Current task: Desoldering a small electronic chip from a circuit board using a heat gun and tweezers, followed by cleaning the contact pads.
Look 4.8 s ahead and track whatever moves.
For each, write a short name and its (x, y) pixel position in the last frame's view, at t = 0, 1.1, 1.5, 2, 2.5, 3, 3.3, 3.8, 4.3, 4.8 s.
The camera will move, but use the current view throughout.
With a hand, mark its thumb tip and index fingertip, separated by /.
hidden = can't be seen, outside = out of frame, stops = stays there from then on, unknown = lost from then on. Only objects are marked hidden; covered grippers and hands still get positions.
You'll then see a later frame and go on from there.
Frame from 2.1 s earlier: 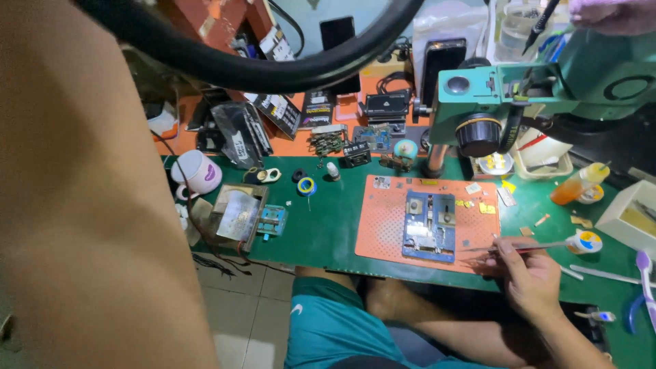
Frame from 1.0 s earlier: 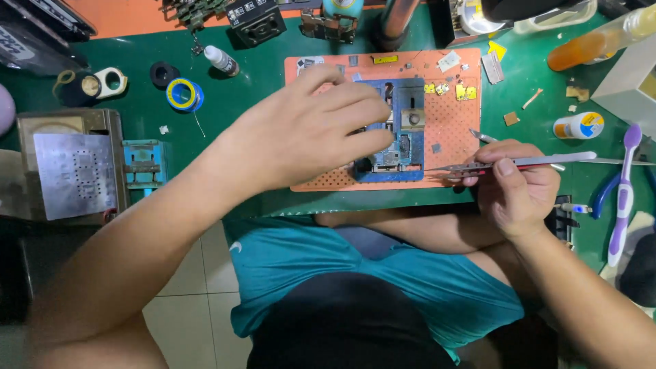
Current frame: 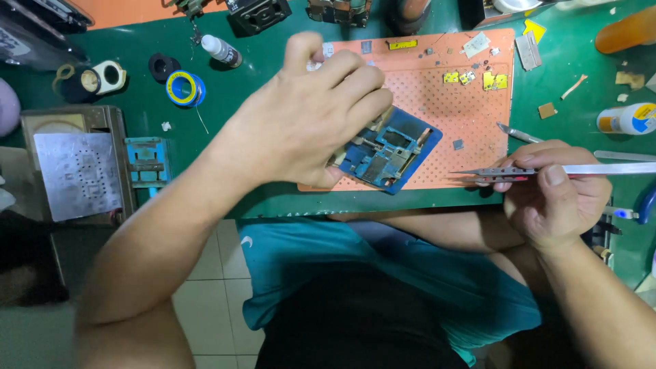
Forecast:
blue PCB holder with circuit board: (374, 138) (358, 145) stops
metal tweezers: (548, 171) (481, 210) (458, 202) (459, 201) (458, 200) (460, 203) (460, 202) (502, 192) stops
left hand: (345, 163)/(376, 95) (357, 181)/(355, 98) (356, 182)/(354, 99) (360, 183)/(356, 100) (361, 182)/(356, 100) (361, 181)/(355, 101) (361, 183)/(356, 100) (362, 175)/(358, 103) (361, 177)/(359, 105) (359, 182)/(360, 104)
right hand: (549, 167)/(527, 161) (462, 214)/(469, 191) (442, 208)/(445, 190) (443, 207)/(446, 189) (441, 206)/(445, 189) (445, 207)/(448, 188) (443, 207)/(447, 189) (490, 198)/(496, 176) stops

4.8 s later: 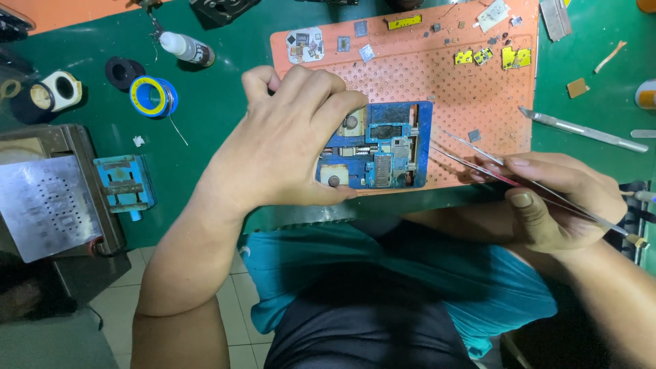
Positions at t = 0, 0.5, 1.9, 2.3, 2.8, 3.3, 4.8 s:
blue PCB holder with circuit board: (359, 145) (359, 146) (254, 184) (213, 147) (175, 93) (160, 73) (154, 74)
metal tweezers: (529, 184) (529, 186) (534, 166) (533, 166) (532, 166) (550, 165) (532, 96)
blue and yellow solder spool: (153, 97) (153, 97) (153, 97) (153, 97) (92, 36) (86, 8) (88, 14)
small black tape roll: (124, 73) (124, 73) (124, 73) (124, 73) (64, 29) (56, 10) (58, 17)
small white dropper bottle: (187, 48) (187, 48) (187, 48) (187, 48) (175, 25) outside outside
left hand: (363, 190)/(358, 101) (364, 190)/(359, 103) (234, 214)/(265, 149) (220, 195)/(201, 126) (188, 152)/(141, 94) (170, 138)/(134, 73) outside
right hand: (516, 190)/(520, 167) (516, 191)/(518, 165) (528, 170)/(521, 144) (524, 169)/(519, 146) (524, 168)/(520, 143) (543, 173)/(533, 144) (552, 115)/(516, 115)

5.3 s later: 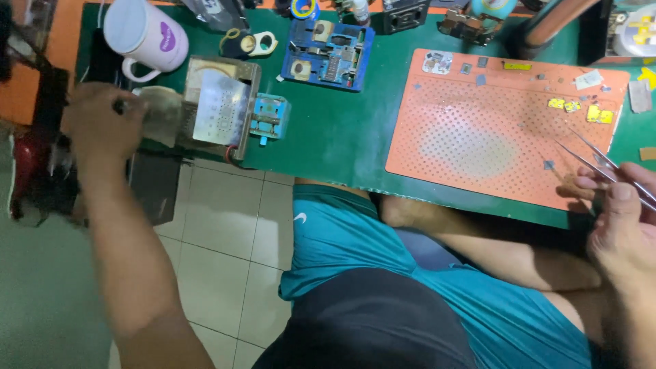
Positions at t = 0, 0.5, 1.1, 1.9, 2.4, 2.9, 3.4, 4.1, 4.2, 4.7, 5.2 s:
metal tweezers: (623, 180) (645, 189) (646, 194) (583, 170) outside outside outside (630, 184) (602, 184) (620, 187) (618, 218)
stained beige cloth: (159, 115) (361, 159) (477, 159) (475, 162) (477, 161) (478, 155) (482, 154) (479, 149) (479, 148) (482, 153) (493, 160)
small gray chip: (548, 164) (548, 164) (548, 164) (548, 164) (548, 164) (548, 164) (548, 164) (523, 160) (499, 158) (490, 153) (490, 153)
left hand: (143, 105)/(132, 99) (339, 139)/(352, 134) (501, 135)/(490, 127) (489, 143)/(479, 135) (489, 138)/(478, 134) (491, 133)/(480, 128) (476, 173)/(491, 129) (481, 134)/(485, 111) (475, 127)/(481, 111) (477, 182)/(499, 137) (492, 187)/(532, 128)
right hand: (623, 185)/(626, 166) (635, 186)/(631, 168) (612, 190)/(625, 181) (556, 162)/(561, 156) outside outside (615, 189)/(625, 171) (588, 188)/(600, 176) (557, 187)/(566, 175) (575, 190)/(583, 177) (581, 223)/(562, 201)

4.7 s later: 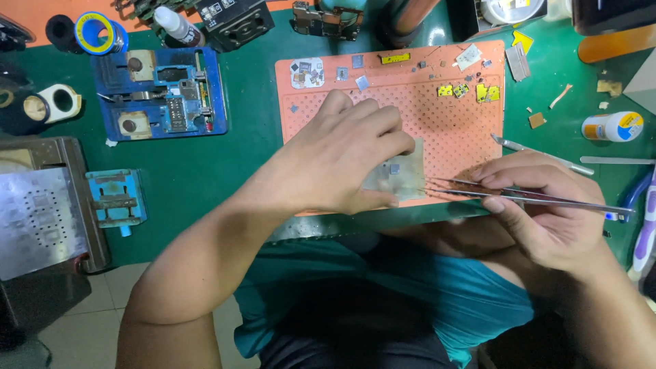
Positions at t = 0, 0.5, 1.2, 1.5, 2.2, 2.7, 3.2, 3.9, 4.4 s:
metal tweezers: (528, 198) (530, 242) (518, 187) (517, 183) (512, 195) (530, 225) (551, 198) (594, 163) (582, 166)
stained beige cloth: (387, 172) (400, 177) (410, 175) (406, 176) (393, 172) (390, 171) (389, 178) stops
white bottle with yellow-blue lid: (613, 127) (613, 127) (613, 127) (613, 127) (613, 127) (613, 127) (613, 127) (613, 127) (587, 95)
left hand: (392, 206)/(399, 153) (409, 205)/(428, 138) (407, 189)/(430, 132) (409, 203)/(431, 132) (379, 185)/(423, 129) (378, 186)/(415, 125) (384, 154)/(416, 114) (387, 139)/(409, 112) (382, 137)/(403, 114)
right hand: (487, 200)/(491, 183) (503, 248)/(479, 221) (488, 191)/(483, 179) (491, 187)/(487, 179) (481, 196)/(473, 186) (500, 224)/(491, 211) (537, 208)/(534, 183) (624, 162)/(635, 151) (587, 108)/(607, 72)

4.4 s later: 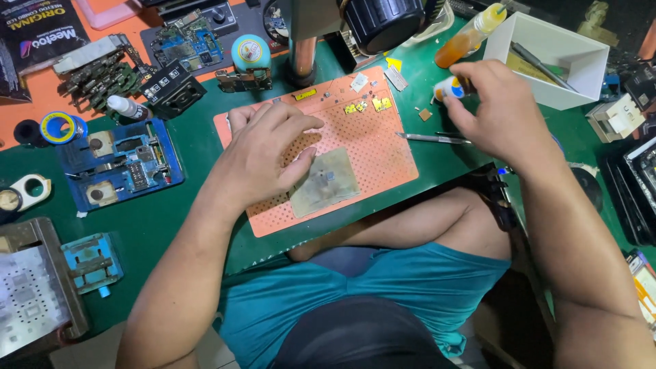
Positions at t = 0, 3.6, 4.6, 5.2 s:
white bottle with yellow-blue lid: (449, 89) (422, 76) stops
piece of white tape: hidden outside outside (364, 254)
right hand: (449, 97)/(452, 71) outside outside (387, 255)/(377, 246)

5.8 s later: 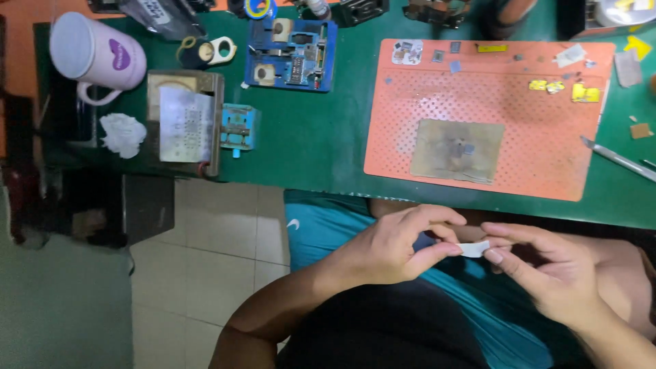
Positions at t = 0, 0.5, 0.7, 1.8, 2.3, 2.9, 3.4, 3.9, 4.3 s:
piece of white tape: (473, 248) (455, 249) (463, 243) (470, 236) (472, 234) (473, 230) stops
metal reballing stencil: (186, 125) (186, 125) (182, 133) hidden (395, 206) (408, 184) (410, 157) (406, 168) (409, 161)
left hand: (456, 253)/(461, 220) (198, 149)/(137, 128) (179, 164)/(150, 146) (297, 247)/(292, 242) (372, 197)/(378, 186) (393, 168)/(399, 163) (385, 160)/(394, 138) (385, 164)/(400, 148) (390, 154)/(409, 137)
right hand: (492, 260)/(488, 227) (475, 257)/(472, 233) (483, 249)/(482, 226) (488, 243)/(484, 221) (489, 240)/(485, 221) (488, 237)/(485, 217) stops

